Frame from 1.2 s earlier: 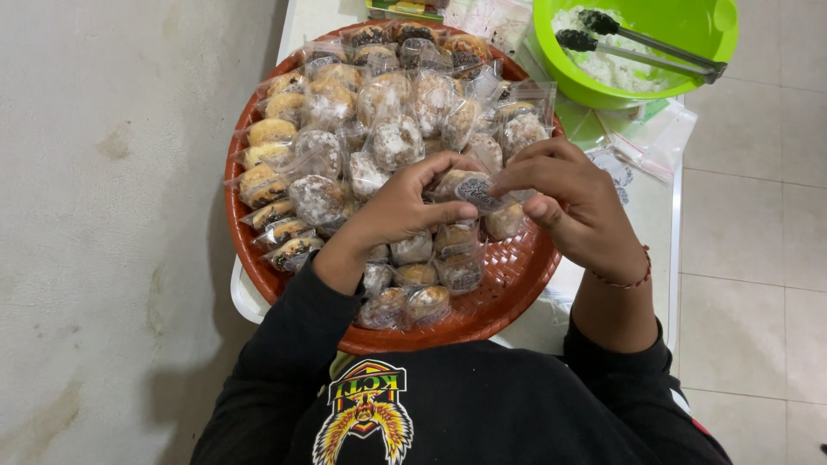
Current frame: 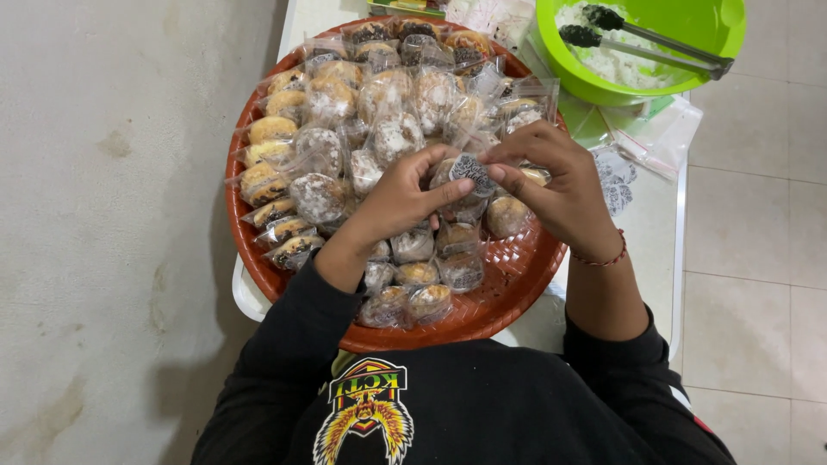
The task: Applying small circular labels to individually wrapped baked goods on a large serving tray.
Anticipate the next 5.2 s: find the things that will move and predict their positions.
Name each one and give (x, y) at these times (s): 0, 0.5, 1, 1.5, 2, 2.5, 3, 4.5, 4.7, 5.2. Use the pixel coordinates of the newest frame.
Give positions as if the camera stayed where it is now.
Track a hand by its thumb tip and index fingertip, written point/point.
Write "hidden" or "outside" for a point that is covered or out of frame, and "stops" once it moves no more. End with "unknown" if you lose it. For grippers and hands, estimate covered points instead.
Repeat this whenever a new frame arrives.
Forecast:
wrapped sugar-dusted pastry: (459, 183) (459, 185) (459, 187) (462, 185) (459, 183) (488, 184) (519, 248) (506, 237) stops
wrapped golden pastry: (507, 217) (507, 217) (507, 217) (507, 217) (507, 217) (507, 217) (507, 217) (514, 168) (473, 180) (449, 147)
small round printed label: (470, 177) (467, 184) (465, 191) (467, 195) (461, 194) (487, 197) hidden (508, 241) stops
left hand: (469, 183)/(470, 157) (468, 184)/(473, 162) (468, 188)/(475, 164) (475, 206)/(482, 162) (472, 193)/(477, 152) (469, 193)/(456, 116) (460, 173)/(454, 116) (484, 219)/(478, 148) (479, 220)/(478, 164) (461, 179)/(449, 137)
right hand: (485, 171)/(485, 158) (481, 179)/(484, 164) (476, 189)/(481, 177) (480, 184)/(492, 181) (479, 206)/(492, 139) (501, 193)/(499, 166) (540, 255)/(537, 238) (534, 186)/(535, 172) (500, 199)/(496, 182) (650, 160)/(632, 163)

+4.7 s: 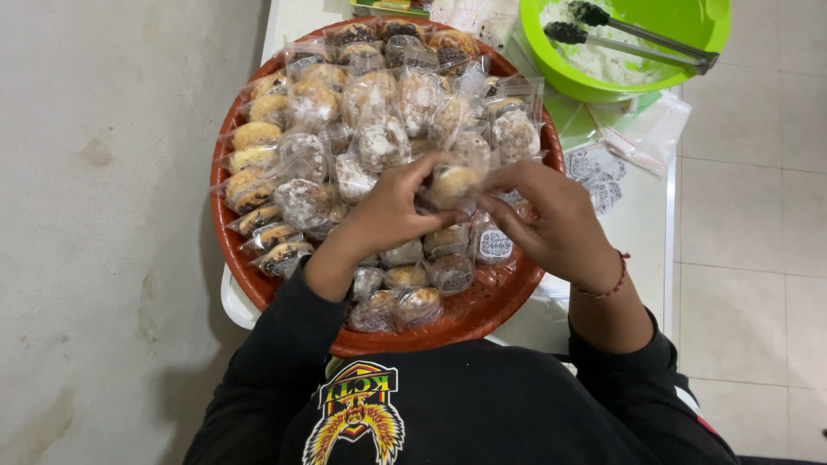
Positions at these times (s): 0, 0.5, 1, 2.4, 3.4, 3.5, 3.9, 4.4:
wrapped golden pastry: (454, 185) (428, 153) (425, 153) (453, 204) (450, 193) (448, 187) (444, 176) (446, 172)
small round printed label: hidden hidden hidden (496, 177) (467, 190) (462, 186) (460, 177) (456, 184)
left hand: (463, 223)/(462, 167) (444, 183)/(431, 140) (442, 183)/(418, 120) (458, 227)/(461, 186) (452, 202)/(455, 175) (449, 195)/(451, 171) (446, 186)/(448, 160) (448, 194)/(446, 158)
right hand: (483, 202)/(478, 185) (637, 157)/(620, 161) (614, 167)/(608, 153) (515, 172)/(508, 166) (515, 148)/(491, 169) (528, 138)/(488, 165) (485, 176)/(478, 151) (478, 180)/(476, 165)

